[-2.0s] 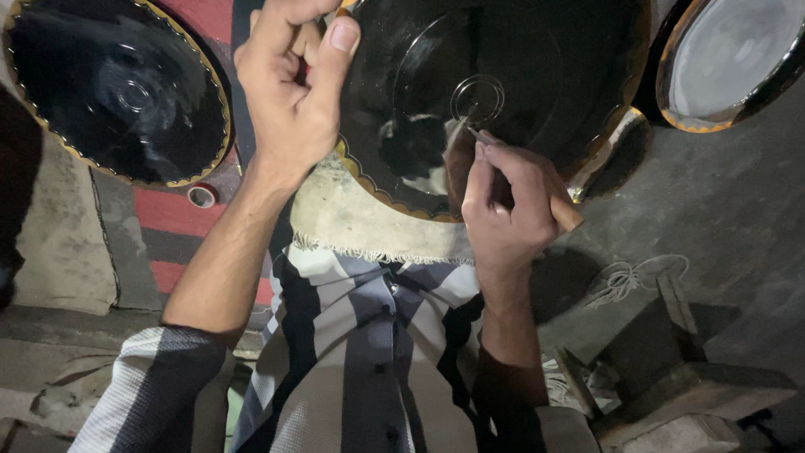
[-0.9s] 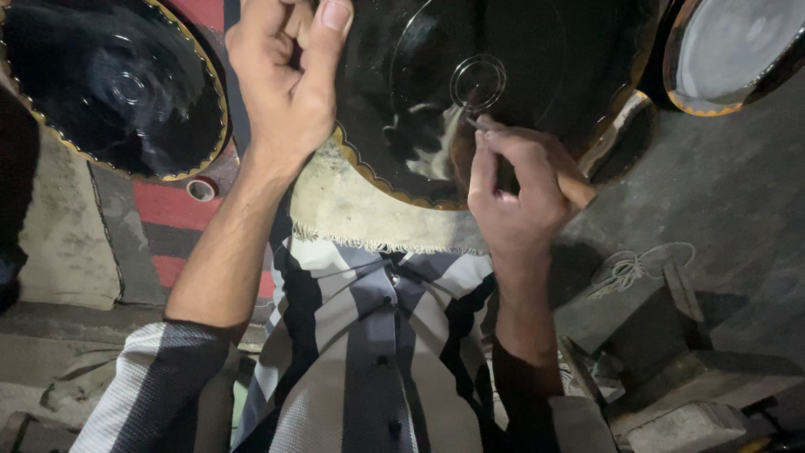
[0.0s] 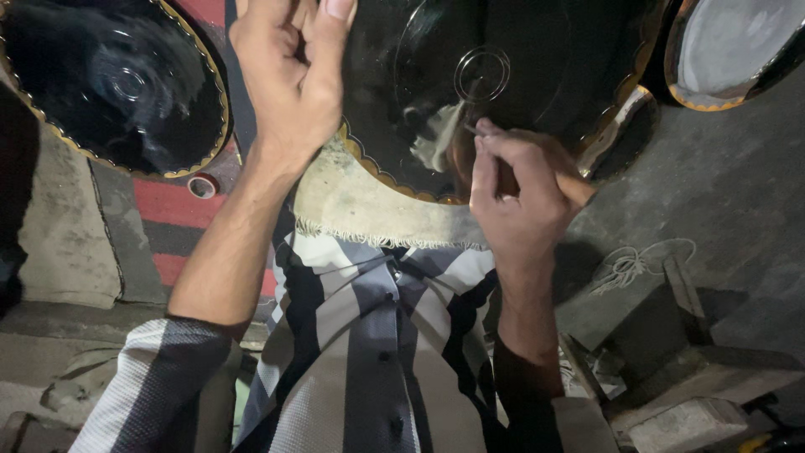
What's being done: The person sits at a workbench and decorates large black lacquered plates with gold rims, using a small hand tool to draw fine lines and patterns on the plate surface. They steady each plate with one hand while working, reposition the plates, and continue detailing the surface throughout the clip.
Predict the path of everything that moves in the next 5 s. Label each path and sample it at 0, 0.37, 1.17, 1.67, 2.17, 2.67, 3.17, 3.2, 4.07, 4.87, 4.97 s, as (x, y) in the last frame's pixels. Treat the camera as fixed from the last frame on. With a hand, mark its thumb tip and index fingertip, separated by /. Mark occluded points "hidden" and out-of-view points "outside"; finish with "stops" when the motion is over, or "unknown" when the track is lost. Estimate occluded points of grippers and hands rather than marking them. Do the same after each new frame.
large black gold-rimmed plate: (482, 73) (483, 74) (481, 77) (483, 80) (480, 80) (480, 83) (481, 83) (481, 81) (478, 83) (518, 57) (521, 54)
wooden-handled engraving tool: (532, 161) (531, 163) (525, 176) (523, 185) (517, 193) (515, 204) (512, 212) (513, 212) (526, 237) (658, 177) (672, 157)
small red-tipped tool: hidden hidden hidden hidden hidden hidden hidden hidden hidden (312, 65) (310, 121)
left hand: outside/(318, 30) outside/(321, 23) (336, 2)/(321, 28) (336, 5)/(324, 21) (330, 12)/(315, 40) (332, 15)/(315, 41) (329, 17)/(314, 43) (329, 17)/(314, 43) (322, 41)/(303, 3) (353, 53)/(339, 20) (355, 102)/(352, 91)
right hand: (483, 138)/(487, 137) (479, 139)/(485, 138) (481, 153)/(483, 153) (480, 161)/(479, 163) (472, 171)/(473, 174) (469, 189)/(470, 188) (470, 195)/(471, 197) (469, 196)/(471, 199) (485, 220)/(494, 218) (649, 151)/(665, 149) (670, 108)/(691, 107)

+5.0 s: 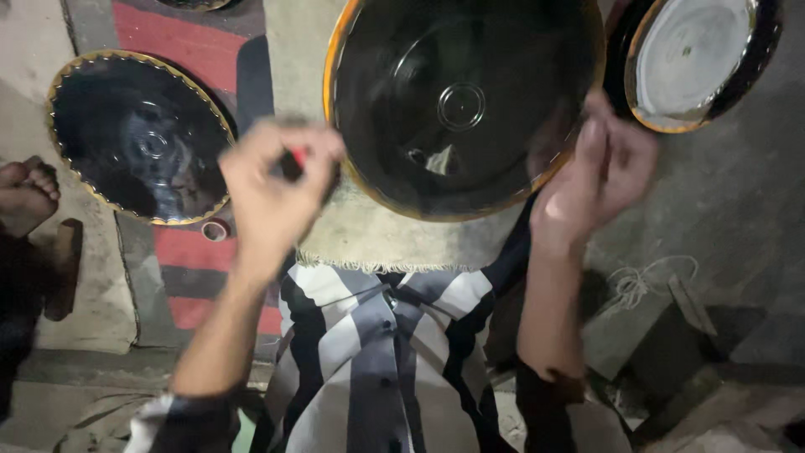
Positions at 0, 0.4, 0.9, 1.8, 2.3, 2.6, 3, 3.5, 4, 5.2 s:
large black gold-rimmed plate: (463, 93) (442, 98) (445, 110) (440, 110) (444, 111) (443, 112) (438, 114) (438, 115) hidden (441, 116)
wooden-handled engraving tool: (607, 167) (639, 74) (505, 179) (483, 175) (491, 174) (490, 174) (488, 178) (485, 184) (484, 195) (483, 208)
small red-tipped tool: (297, 156) (254, 11) hidden hidden hidden hidden hidden hidden hidden hidden
left hand: (333, 139)/(330, 130) (325, 90)/(287, 27) (332, 79)/(322, 36) (331, 73)/(324, 39) (338, 70)/(333, 50) (336, 69)/(326, 74) (333, 70)/(330, 77) (329, 72)/(327, 80) unknown
right hand: (596, 126)/(614, 125) (600, 53)/(624, 46) (466, 160)/(473, 160) (449, 149)/(450, 150) (453, 153)/(454, 152) (451, 150)/(452, 152) (448, 156)/(450, 156) (444, 166)/(447, 163) (445, 175)/(445, 174) (444, 193)/(444, 192)

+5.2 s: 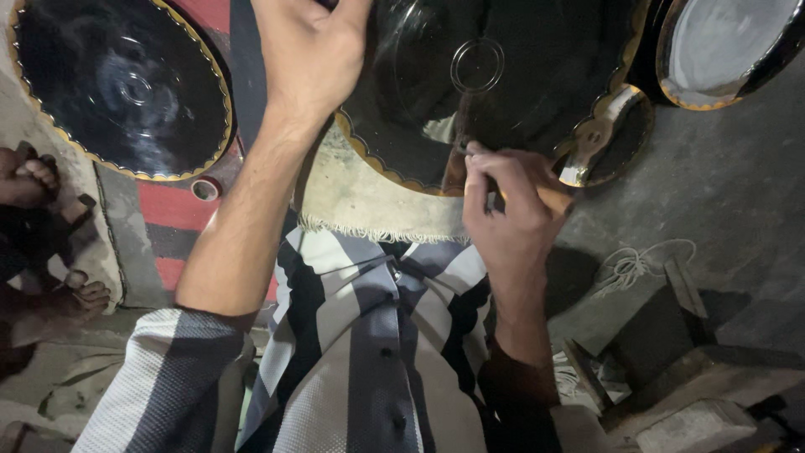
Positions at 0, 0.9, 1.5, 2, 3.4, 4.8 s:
wooden-handled engraving tool: (518, 176) (517, 189) (512, 204) (535, 221) (641, 165) (517, 154)
small red-tipped tool: hidden hidden hidden outside (316, 142) hidden
left hand: outside/(337, 22) outside/(340, 26) outside outside (355, 154)/(319, 74) (339, 31)/outside
right hand: (475, 157)/(475, 156) (473, 170)/(474, 170) (467, 187)/(470, 188) (495, 204)/(500, 199) (610, 136)/(631, 137) (481, 124)/(483, 129)

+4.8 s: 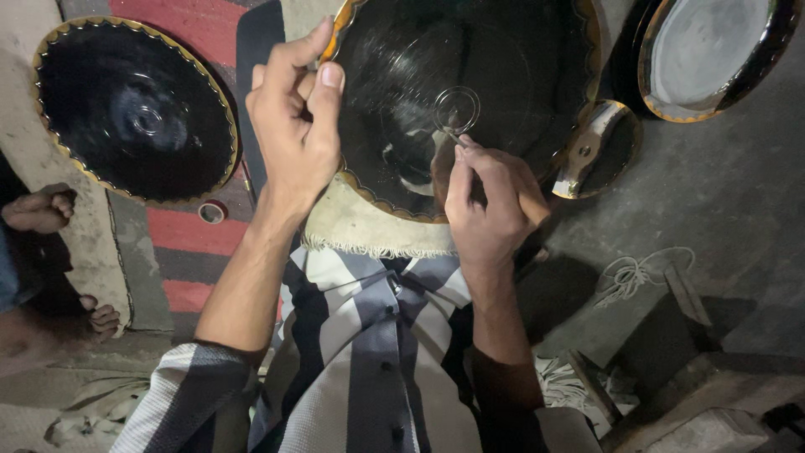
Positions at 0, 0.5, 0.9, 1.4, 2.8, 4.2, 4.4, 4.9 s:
large black gold-rimmed plate: (459, 101) (458, 102) (455, 100) (456, 102) (450, 110) (448, 113) stops
wooden-handled engraving tool: (499, 172) (498, 177) (495, 177) (496, 181) (485, 206) (481, 227) (480, 226) (478, 234)
left hand: (333, 69)/(326, 32) (332, 68)/(324, 32) (328, 65)/(321, 34) (329, 68)/(322, 37) (324, 71)/(319, 52) (322, 76)/(317, 59) (322, 74)/(316, 56) (320, 70)/(315, 52)
right hand: (465, 146)/(467, 151) (463, 145)/(464, 147) (457, 145)/(461, 148) (457, 155)/(462, 158) (446, 187)/(448, 190) (443, 209)/(443, 211) (444, 207)/(444, 211) (443, 215)/(441, 215)

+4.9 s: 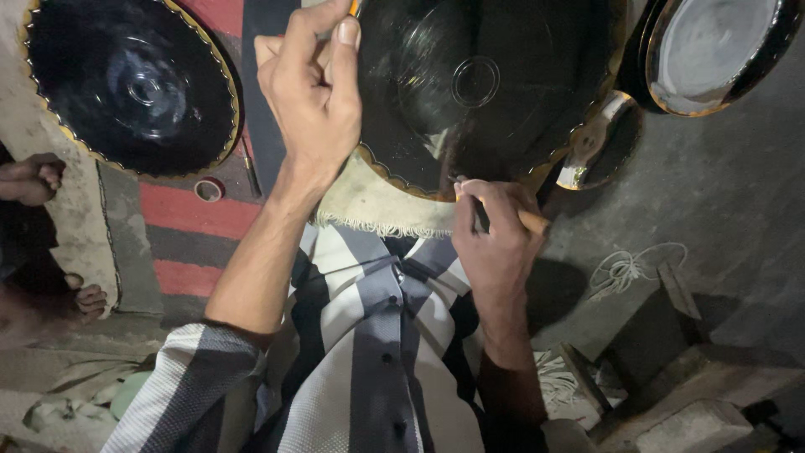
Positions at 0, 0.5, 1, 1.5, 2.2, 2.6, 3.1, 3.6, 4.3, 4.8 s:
large black gold-rimmed plate: (477, 78) (476, 71) (480, 80) (462, 94) (497, 100) (508, 72) (512, 58) (501, 60) stops
wooden-handled engraving tool: (503, 205) (502, 206) (523, 236) (640, 203) (658, 173) (642, 171) (635, 160) (598, 160) (544, 130) (547, 130)
small red-tipped tool: hidden hidden hidden hidden (303, 150) (322, 116) (348, 71) hidden hidden hidden
left hand: (353, 20)/outside (345, 14)/outside (358, 21)/outside (324, 158)/(314, 173) (337, 150)/(325, 108) (360, 86)/(351, 58) (386, 63)/(364, 30) (392, 37)/outside (386, 19)/outside (389, 3)/outside
right hand: (467, 185)/(466, 184) (458, 186)/(462, 185) (474, 223)/(483, 216) (599, 186)/(614, 182) (618, 140)/(641, 151) (603, 144)/(624, 157) (590, 145)/(630, 143) (563, 140)/(585, 129) (509, 100)/(514, 101) (512, 101)/(515, 102)

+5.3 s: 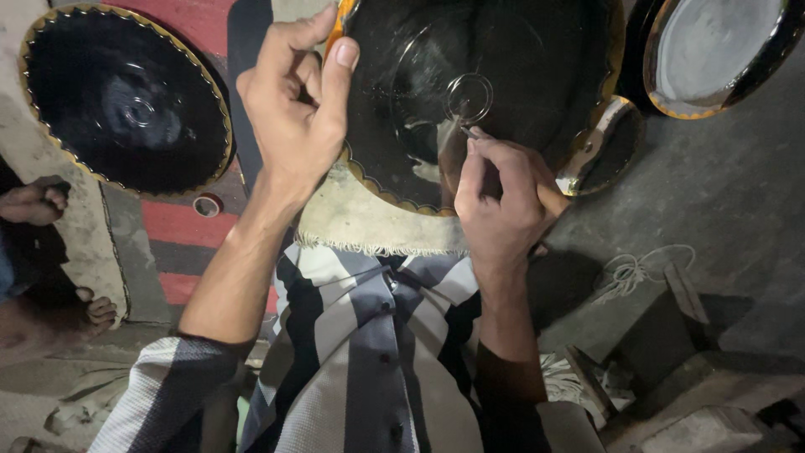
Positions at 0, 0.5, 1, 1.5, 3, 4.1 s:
large black gold-rimmed plate: (472, 91) (471, 91) (472, 93) (472, 95) (469, 96) (457, 65)
wooden-handled engraving tool: (514, 169) (512, 174) (509, 181) (509, 195) (499, 221) (494, 109)
left hand: (343, 44)/(332, 19) (343, 45)/(332, 21) (342, 43)/(332, 23) (341, 44)/(332, 31) (334, 44)/(328, 31) outside
right hand: (477, 140)/(479, 142) (472, 150)/(476, 150) (470, 159)/(473, 160) (469, 170)/(470, 172) (461, 203)/(459, 203) (448, 102)/(460, 87)

